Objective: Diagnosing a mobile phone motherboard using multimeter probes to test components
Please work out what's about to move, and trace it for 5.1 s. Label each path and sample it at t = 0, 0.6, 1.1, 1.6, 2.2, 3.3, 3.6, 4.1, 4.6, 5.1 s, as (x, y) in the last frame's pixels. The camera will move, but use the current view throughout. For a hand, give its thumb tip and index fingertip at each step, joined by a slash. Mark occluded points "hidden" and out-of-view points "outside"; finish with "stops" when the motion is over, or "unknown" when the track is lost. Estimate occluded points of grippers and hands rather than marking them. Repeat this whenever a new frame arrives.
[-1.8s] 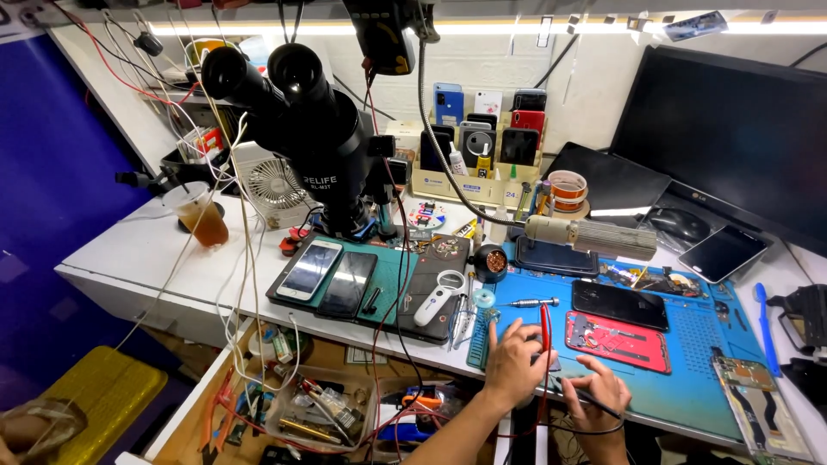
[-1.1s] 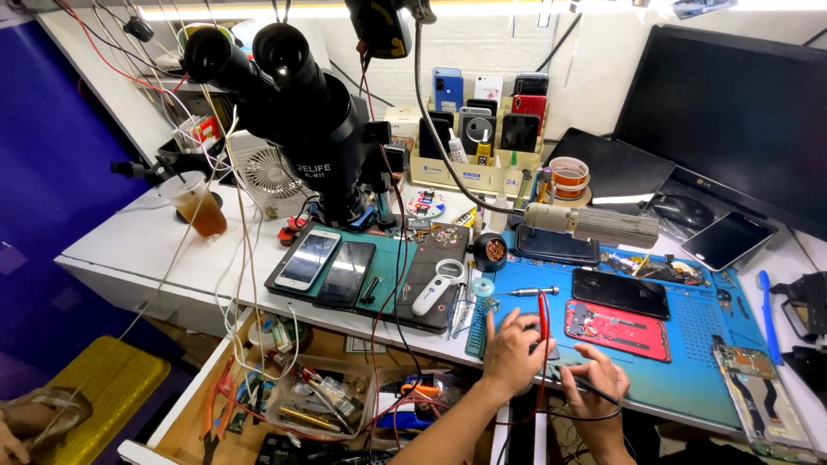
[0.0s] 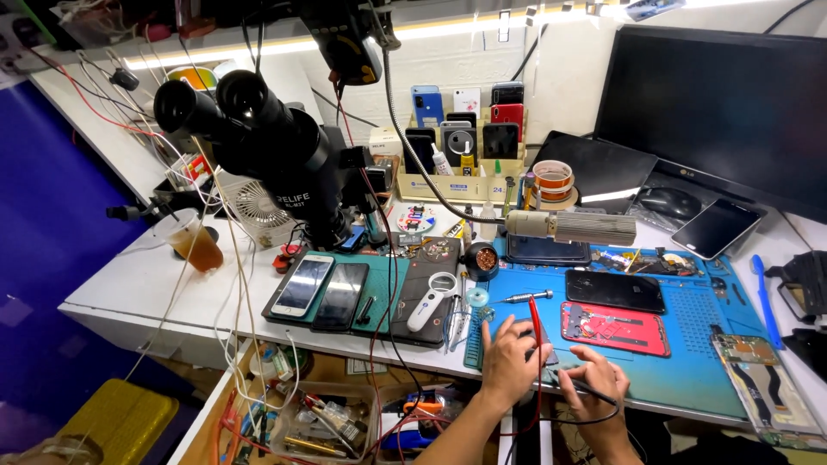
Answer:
red multimeter probe: (538, 328) (535, 328) (519, 329) (512, 330) (512, 331) (518, 330) (519, 329) stops
left hand: (549, 347)/(538, 354) (549, 347)/(539, 348) (537, 349)/(523, 355) (533, 346)/(522, 352) (531, 348)/(522, 352) (534, 348)/(524, 358) (534, 349)/(525, 359) (535, 348)/(524, 359) (538, 348)/(528, 358) (543, 348)/(531, 354)
right hand: (561, 377)/(565, 383) (559, 375)/(565, 381) (572, 380)/(575, 385) (584, 384)/(584, 394) (580, 383)/(583, 392) (578, 379)/(585, 387) stops

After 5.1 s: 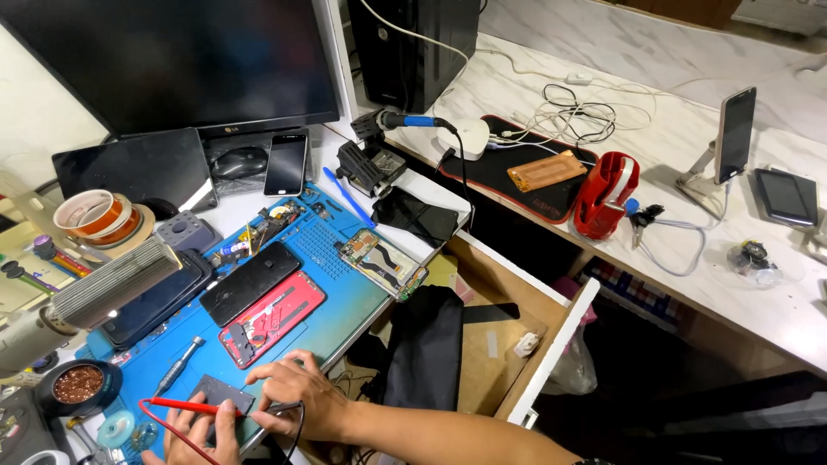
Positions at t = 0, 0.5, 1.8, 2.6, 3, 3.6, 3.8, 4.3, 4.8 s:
red multimeter probe: (194, 406) (199, 396) (197, 395) (197, 395) (198, 392) (198, 394) (196, 393) (196, 395) (208, 397)

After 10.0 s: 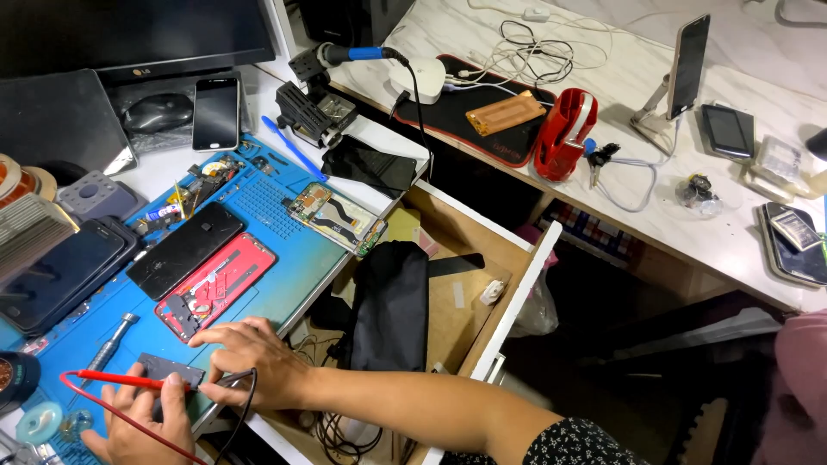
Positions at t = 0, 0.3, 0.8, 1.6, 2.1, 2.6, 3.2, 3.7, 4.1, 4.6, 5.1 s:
left hand: (174, 377)/(173, 395) (178, 368)/(165, 377) (171, 370)/(177, 377) (171, 371)/(167, 379) (165, 371)/(164, 384) (166, 377)/(163, 384) (165, 381)/(156, 388) (165, 381)/(162, 384) (173, 382)/(167, 380) unknown
right hand: (205, 388)/(221, 384) (201, 384)/(223, 384) (195, 386)/(216, 377) (193, 389)/(216, 380) (192, 388)/(214, 379) (197, 394)/(217, 385) (202, 396)/(222, 388) (196, 397)/(218, 391) (215, 384)/(224, 379) (228, 355)/(208, 357) (231, 356)/(225, 339)

